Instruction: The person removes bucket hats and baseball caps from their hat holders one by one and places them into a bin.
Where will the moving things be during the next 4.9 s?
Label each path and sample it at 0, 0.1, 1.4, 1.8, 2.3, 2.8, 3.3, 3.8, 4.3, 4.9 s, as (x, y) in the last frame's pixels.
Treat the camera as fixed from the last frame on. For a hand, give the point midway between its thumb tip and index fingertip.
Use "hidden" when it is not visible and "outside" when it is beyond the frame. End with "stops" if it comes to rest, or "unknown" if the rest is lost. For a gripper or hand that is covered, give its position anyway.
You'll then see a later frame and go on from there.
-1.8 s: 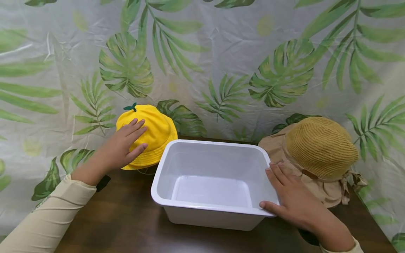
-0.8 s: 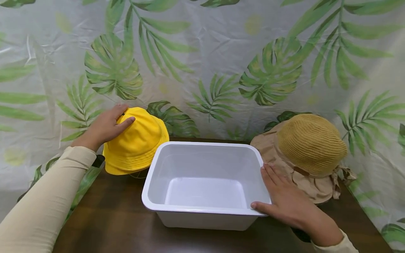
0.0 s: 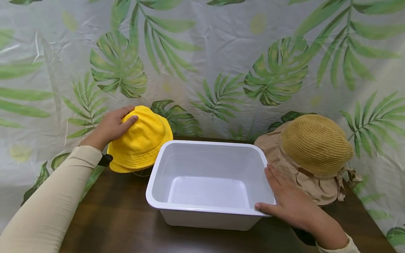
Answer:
yellow bucket hat with green sprout: (140, 137) (140, 137) (139, 130) (141, 122) (152, 119) (176, 134) (197, 160) (202, 168) (209, 172) (207, 184)
left hand: (140, 113) (139, 113) (138, 99) (140, 90) (152, 85) (177, 95) (206, 126) (218, 138) (224, 144) (227, 165)

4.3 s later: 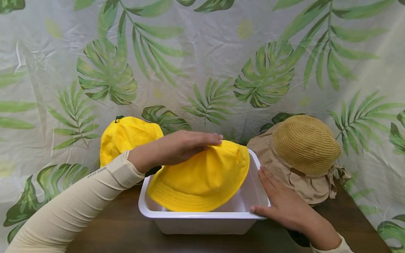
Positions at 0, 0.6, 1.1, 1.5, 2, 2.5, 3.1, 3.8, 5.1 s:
yellow bucket hat with green sprout: (201, 177) (201, 190) (202, 196) stops
yellow bucket hat with green sprout: (128, 138) (128, 138) (128, 138) (128, 138) (128, 138) (128, 138) (128, 138) (130, 147) (132, 146)
left hand: (216, 148) (220, 169) (218, 182) (218, 182) (199, 152) (152, 123) (133, 118) (132, 120) (130, 117)

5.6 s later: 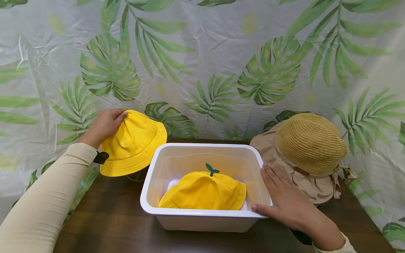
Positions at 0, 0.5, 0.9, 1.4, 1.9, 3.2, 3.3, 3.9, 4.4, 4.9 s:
yellow bucket hat with green sprout: (134, 143) (133, 142) (131, 142) (130, 141) (130, 138) (125, 140) (125, 140) (124, 140) (118, 140) (113, 139)
left hand: (132, 113) (131, 112) (130, 111) (126, 108) (122, 104) (113, 109) (113, 110) (107, 114) (98, 111) (95, 107)

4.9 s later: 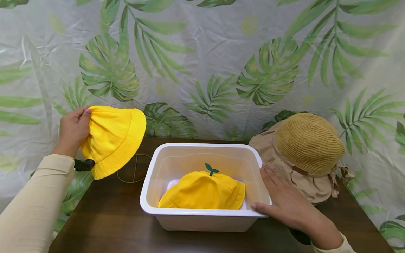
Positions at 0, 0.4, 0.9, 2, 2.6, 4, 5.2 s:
yellow bucket hat with green sprout: (114, 139) (115, 135) (116, 129) (141, 122) (174, 146) (214, 183) (206, 192)
left hand: (95, 107) (96, 102) (104, 95) (139, 84) (177, 110) (232, 155) (218, 170)

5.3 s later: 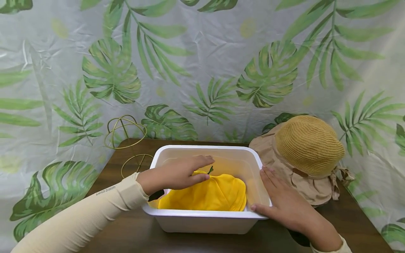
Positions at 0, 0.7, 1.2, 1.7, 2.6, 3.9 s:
left hand: (213, 169) (166, 180) (163, 186) stops
right hand: (257, 186) (258, 185) (258, 186) (265, 179) (323, 123) (316, 127)

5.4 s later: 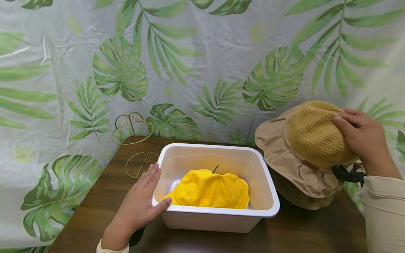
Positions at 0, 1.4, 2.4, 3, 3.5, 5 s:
straw hat with beige fabric brim: (308, 146) (275, 131) (232, 140) (219, 151) (210, 157) (210, 161)
right hand: (339, 115) (307, 96) (258, 110) (237, 126) (224, 140) (221, 165)

